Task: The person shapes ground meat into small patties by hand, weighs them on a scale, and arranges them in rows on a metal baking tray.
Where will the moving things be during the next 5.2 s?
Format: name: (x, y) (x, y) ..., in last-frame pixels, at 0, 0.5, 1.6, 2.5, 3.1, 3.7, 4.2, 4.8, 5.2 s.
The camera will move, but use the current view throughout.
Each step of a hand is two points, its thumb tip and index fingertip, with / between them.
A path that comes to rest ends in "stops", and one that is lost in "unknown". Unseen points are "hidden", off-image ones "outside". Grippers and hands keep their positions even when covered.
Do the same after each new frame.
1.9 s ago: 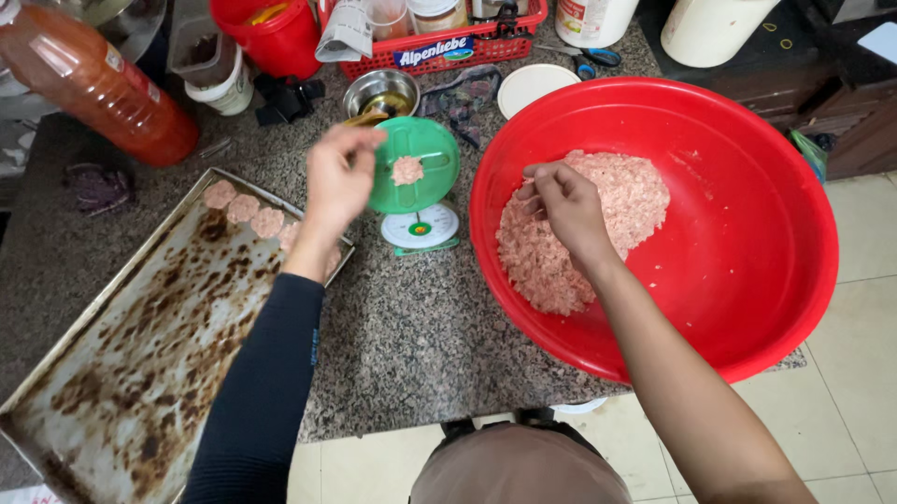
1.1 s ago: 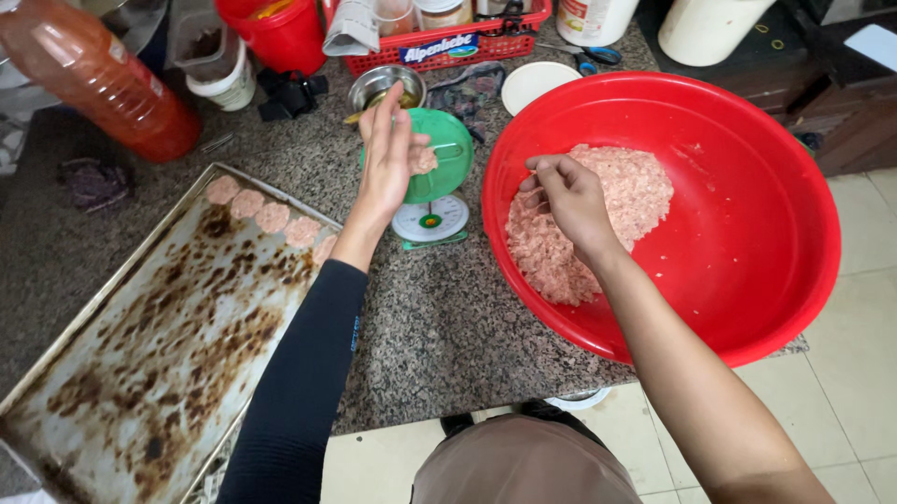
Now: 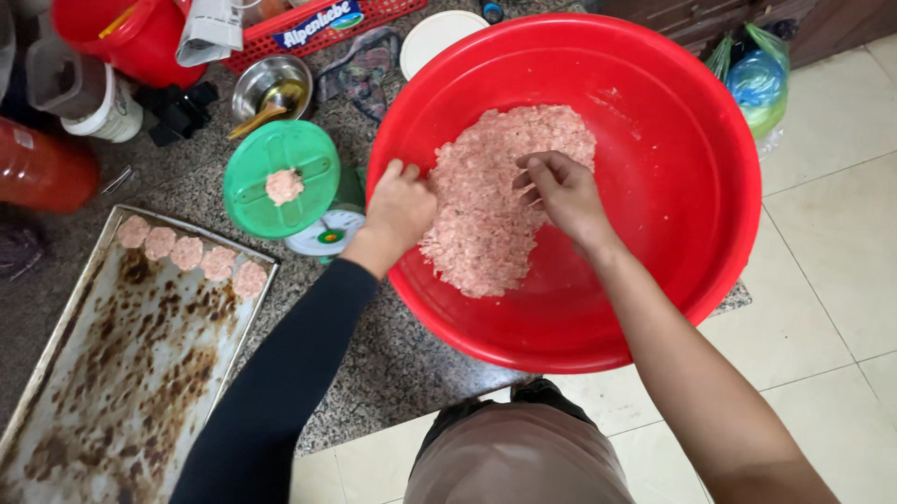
small ground meat patty: (285, 186) (285, 186) (285, 186) (285, 186) (285, 186) (285, 186) (285, 186) (272, 216) (264, 234)
left hand: (423, 204)/(420, 202) (419, 209)/(418, 210) (465, 205)/(467, 207) (428, 185)/(433, 180) (291, 184)/(292, 178) (272, 196)/(276, 164) (260, 178)/(262, 174) (328, 189)/(320, 173) (245, 221)/(236, 203)
right hand: (533, 161)/(518, 164) (538, 158)/(521, 161) (538, 154)/(522, 158) (501, 144)/(483, 150) (434, 162)/(424, 168) (403, 173)/(397, 179) (404, 169)/(396, 173) (378, 160)/(368, 163) (295, 177)/(288, 185)

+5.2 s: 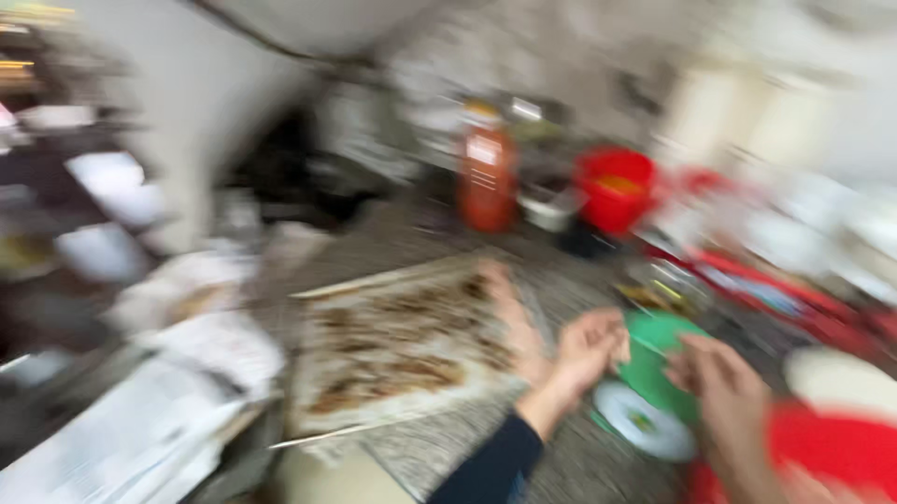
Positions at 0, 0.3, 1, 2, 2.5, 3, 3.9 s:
stained metal baking tray: (406, 347) (406, 347) (439, 325) (435, 345) (431, 348) (429, 342) (437, 339)
small ground meat patty: (615, 344) (432, 350) (436, 311) (459, 345) (466, 343) (491, 327) (494, 326)
left hand: (622, 329)/(623, 312) (409, 332)/(432, 337) (425, 289)/(442, 297) (445, 318)/(459, 337) (458, 318)/(468, 327) (475, 309)/(496, 320) (480, 312)/(496, 315)
right hand: (698, 345)/(679, 341) (551, 276)/(536, 270) (579, 327)/(595, 319) (570, 435)/(587, 445) (569, 356)/(580, 347) (568, 349)/(574, 331) (570, 331)/(576, 327)

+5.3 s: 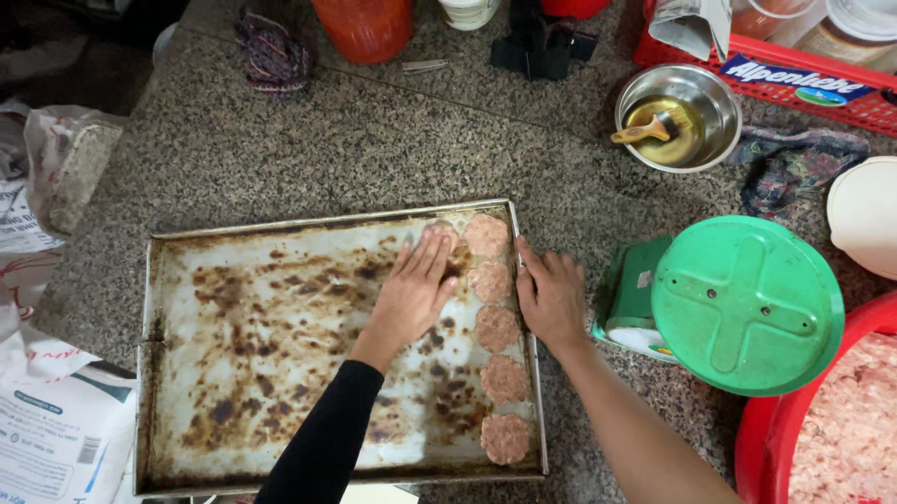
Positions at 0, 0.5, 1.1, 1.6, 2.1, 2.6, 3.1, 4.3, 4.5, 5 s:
left hand: (458, 275)/(448, 233) (452, 242)/(436, 220) (425, 237)/(419, 212) (466, 277)/(458, 231) (456, 256)/(445, 216) (467, 269)/(456, 231) (436, 264)/(435, 225) (456, 288)/(447, 242) (457, 277)/(449, 233) (435, 256)/(438, 229)

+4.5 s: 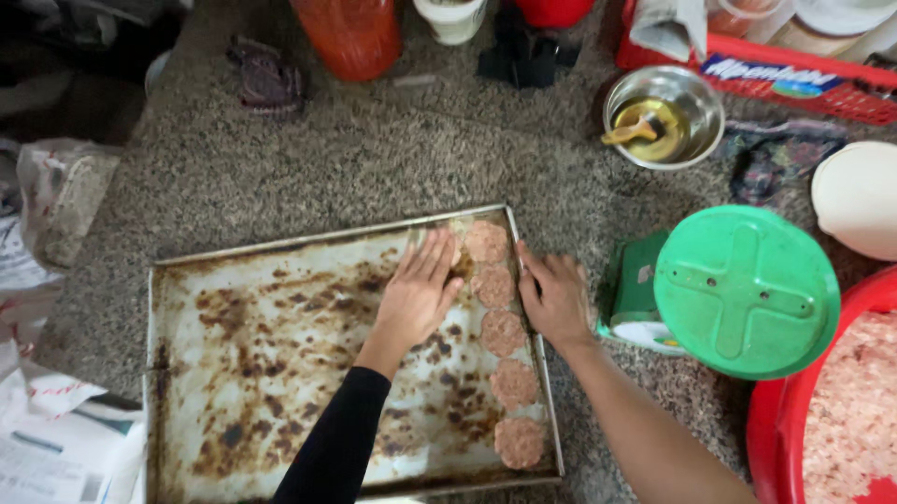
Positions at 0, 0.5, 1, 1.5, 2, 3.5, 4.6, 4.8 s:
small ground meat patty: (447, 246) (444, 249) (443, 247) (449, 248) (436, 253) (433, 272) stops
left hand: (457, 281)/(448, 238) (435, 261)/(436, 236) (438, 267)/(428, 230) (460, 279)/(453, 238) (439, 293)/(433, 255) (853, 481)/(845, 459) outside outside
right hand: (526, 274)/(519, 243) (526, 275)/(517, 244) (527, 275)/(519, 244) (527, 279)/(520, 249) (520, 280)/(513, 248) outside outside outside

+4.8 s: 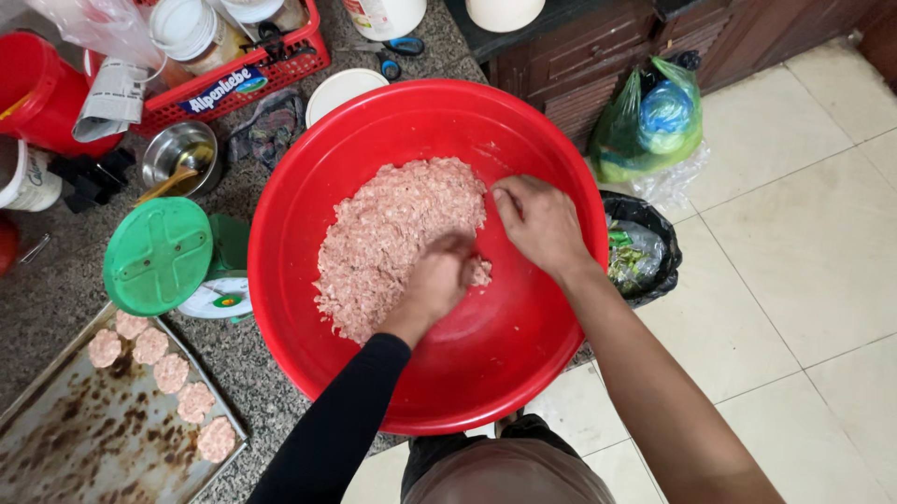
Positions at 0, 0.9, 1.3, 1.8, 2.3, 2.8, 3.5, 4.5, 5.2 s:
small ground meat lump: (478, 272) (171, 271) (156, 264) (147, 274) stops
left hand: (466, 263)/(470, 244) (192, 266)/(189, 250) (161, 250)/(158, 238) (128, 251)/(135, 238) (144, 256)/(144, 236) (421, 281)/(420, 282) (468, 263)/(475, 261) (429, 268)/(450, 262) (306, 240)/(323, 215)
right hand: (500, 193)/(500, 192) (470, 212)/(470, 202) (318, 243)/(319, 236) (279, 302)/(287, 285) (339, 305)/(339, 290) (482, 246)/(485, 233) (511, 208)/(514, 203) (511, 202)/(514, 197) (484, 212)/(486, 204)

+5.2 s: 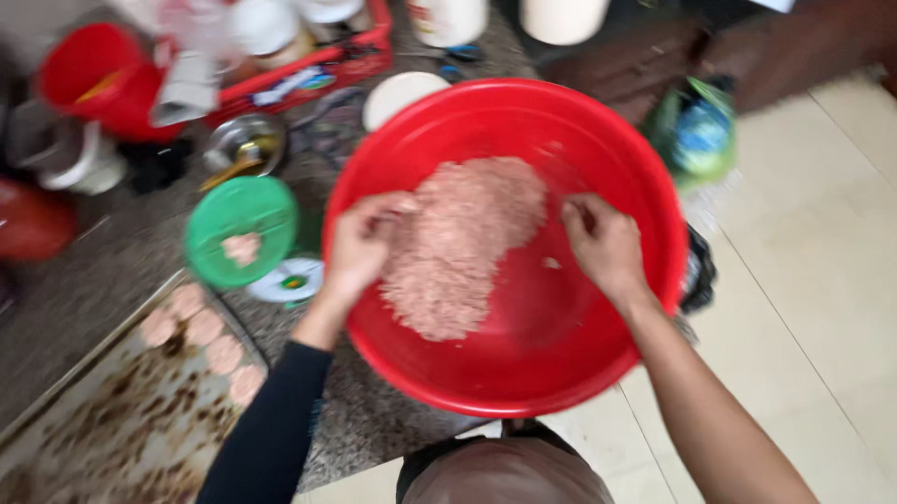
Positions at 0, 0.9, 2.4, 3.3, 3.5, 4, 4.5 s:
stained metal baking tray: (133, 413) (133, 413) (149, 449) (184, 432) (166, 434) stops
small ground meat lump: (241, 249) (241, 249) (177, 412) (178, 416) (158, 401) (165, 380) (165, 370)
left hand: (390, 227)/(409, 203) (229, 263)/(246, 239) (152, 393)/(178, 384) (156, 407)/(173, 402) (127, 380)/(152, 399) (144, 375)/(163, 372) (149, 358)/(162, 354)
right hand: (570, 206)/(569, 200) (334, 276)/(340, 264) (303, 360)/(297, 338) (268, 292)/(277, 268) (251, 293)/(252, 267) (240, 292)/(248, 265) (247, 293)/(253, 266)

